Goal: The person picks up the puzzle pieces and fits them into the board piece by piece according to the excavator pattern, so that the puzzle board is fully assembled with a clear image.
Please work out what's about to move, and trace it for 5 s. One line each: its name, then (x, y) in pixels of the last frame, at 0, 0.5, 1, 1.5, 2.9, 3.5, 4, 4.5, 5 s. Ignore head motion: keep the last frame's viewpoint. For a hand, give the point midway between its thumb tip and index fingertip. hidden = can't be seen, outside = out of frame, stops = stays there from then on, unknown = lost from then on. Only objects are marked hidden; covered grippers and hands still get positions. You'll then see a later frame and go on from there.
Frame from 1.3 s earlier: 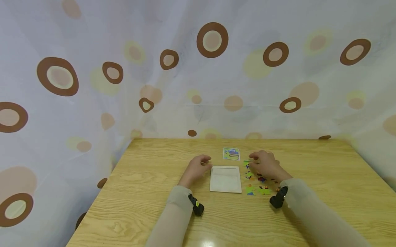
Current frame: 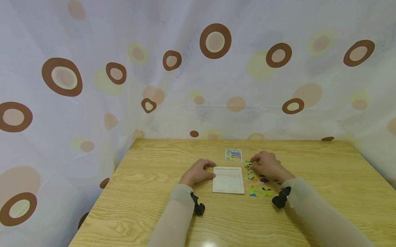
green puzzle piece with black-and-white eye: (249, 165) (238, 166) (228, 169) (223, 172) (219, 173) stops
right hand: (252, 162) (244, 163) (234, 166) (228, 169) (225, 171) (228, 165) (241, 161) (254, 158) (256, 160)

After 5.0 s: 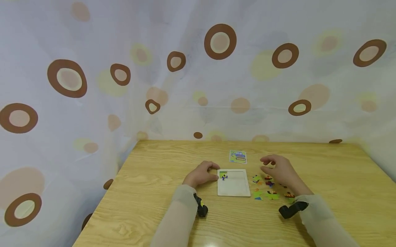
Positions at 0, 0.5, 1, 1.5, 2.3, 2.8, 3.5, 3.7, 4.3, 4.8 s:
blue and green puzzle piece with cab window: (269, 170) (269, 170) (268, 169) (268, 169) (265, 168) (259, 166) (245, 169) (239, 169) (234, 174) (232, 175)
right hand: (262, 162) (267, 164) (271, 166) (271, 167) (269, 165) (263, 164) (250, 167) (244, 167) (237, 172) (236, 174)

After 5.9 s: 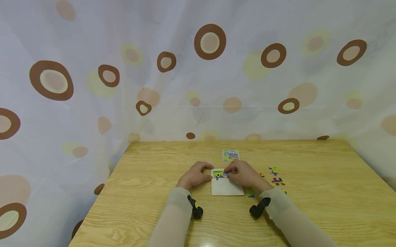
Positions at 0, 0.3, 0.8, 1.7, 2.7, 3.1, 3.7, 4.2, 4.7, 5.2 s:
green and purple corner puzzle piece: (273, 170) (273, 170) hidden hidden (274, 171) (274, 171) (273, 171) (272, 170) (261, 169) (249, 169)
right hand: (229, 171) (233, 168) (247, 165) (267, 162) (276, 167) (275, 169) (275, 169) (274, 168) (264, 167) (252, 168)

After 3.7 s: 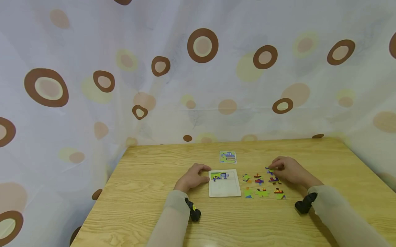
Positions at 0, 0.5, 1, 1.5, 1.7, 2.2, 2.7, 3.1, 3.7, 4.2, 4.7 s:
green and purple corner puzzle piece: (270, 170) (268, 170) (257, 169) (245, 169) (241, 171) (233, 174) (231, 176) stops
right hand: (272, 168) (271, 168) (260, 167) (248, 168) (244, 169) (237, 172) (234, 173) stops

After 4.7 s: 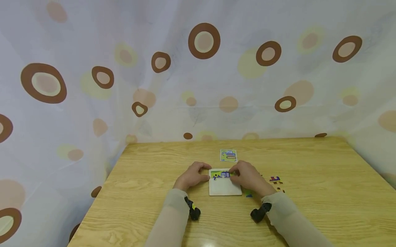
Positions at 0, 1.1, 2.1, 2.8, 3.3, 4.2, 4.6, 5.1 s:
green and orange puzzle piece: hidden hidden (247, 178) (245, 176) (234, 177) (221, 179) stops
right hand: (233, 173) (238, 170) (250, 174) (248, 174) (237, 175) (225, 176) (223, 177) (220, 179)

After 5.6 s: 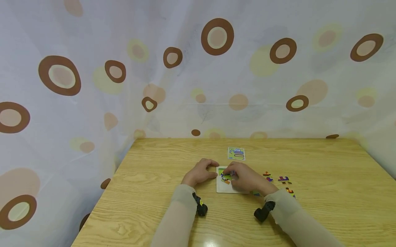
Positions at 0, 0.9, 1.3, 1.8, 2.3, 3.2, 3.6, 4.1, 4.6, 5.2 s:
right hand: (231, 175) (230, 178) (231, 180) (231, 179) (228, 178) (227, 176) (227, 176) (232, 173) (250, 168) (267, 170)

